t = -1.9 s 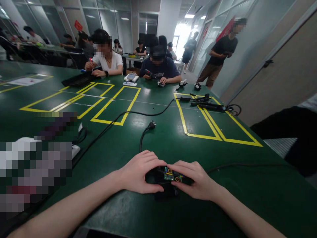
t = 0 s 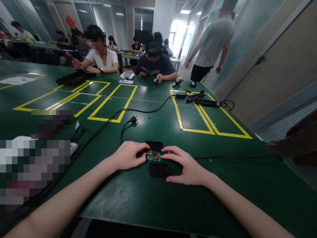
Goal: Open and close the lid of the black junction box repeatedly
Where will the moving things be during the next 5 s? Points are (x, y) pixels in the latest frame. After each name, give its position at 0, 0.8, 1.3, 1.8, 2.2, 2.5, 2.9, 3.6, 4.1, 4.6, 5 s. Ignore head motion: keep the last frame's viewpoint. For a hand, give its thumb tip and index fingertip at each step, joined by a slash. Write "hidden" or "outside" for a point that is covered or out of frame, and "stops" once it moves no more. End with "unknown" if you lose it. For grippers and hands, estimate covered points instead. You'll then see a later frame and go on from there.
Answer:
black junction box base: (160, 171) (160, 171) (160, 171) (160, 171) (160, 171) (160, 171) (160, 171) (158, 163) stops
green circuit board with black power cord: (154, 157) (154, 155) (156, 158) (156, 164) (157, 162) stops
left hand: (145, 155)/(149, 151) (145, 153)/(149, 149) (145, 154)/(145, 157) (143, 161)/(144, 163) (141, 160)/(143, 162) (142, 162)/(140, 164) (142, 162)/(139, 164) (144, 161)/(143, 165) (146, 160)/(144, 164) (144, 160)/(144, 164) (147, 157)/(145, 160)
right hand: (166, 179)/(160, 158) (168, 155)/(166, 158) (171, 154)/(168, 158) (170, 159)/(167, 163) (169, 158)/(167, 163) (169, 161)/(166, 162) (169, 161)/(165, 161) (166, 168)/(166, 164) (165, 167)/(165, 164) (166, 166)/(166, 166) (165, 166)/(164, 163)

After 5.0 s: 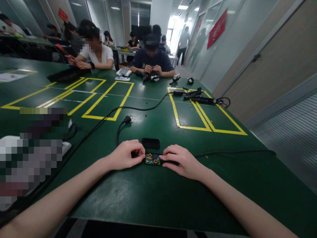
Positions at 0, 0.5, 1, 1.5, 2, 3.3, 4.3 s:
black junction box lid: (151, 143) (154, 145) (154, 149) (154, 153) (153, 158) (154, 163) (157, 162)
left hand: (143, 155)/(142, 158) (143, 153)/(148, 148) (143, 156)/(145, 156) (143, 157)/(144, 152) (140, 162)/(147, 156) (151, 170)/(150, 164) (154, 168)/(151, 160)
right hand: (162, 164)/(160, 161) (162, 161)/(157, 144) (165, 153)/(158, 149) (165, 157)/(159, 155) (163, 168)/(161, 163) (157, 171)/(155, 161) (159, 170)/(156, 161)

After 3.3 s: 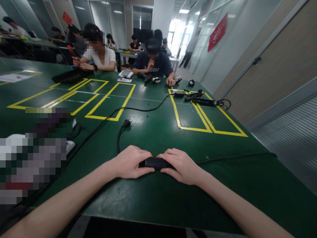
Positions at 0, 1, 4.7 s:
black junction box base: (156, 166) (158, 165) (234, 137)
right hand: (159, 170)/(156, 161) (160, 169)/(157, 161) (242, 134)/(241, 135)

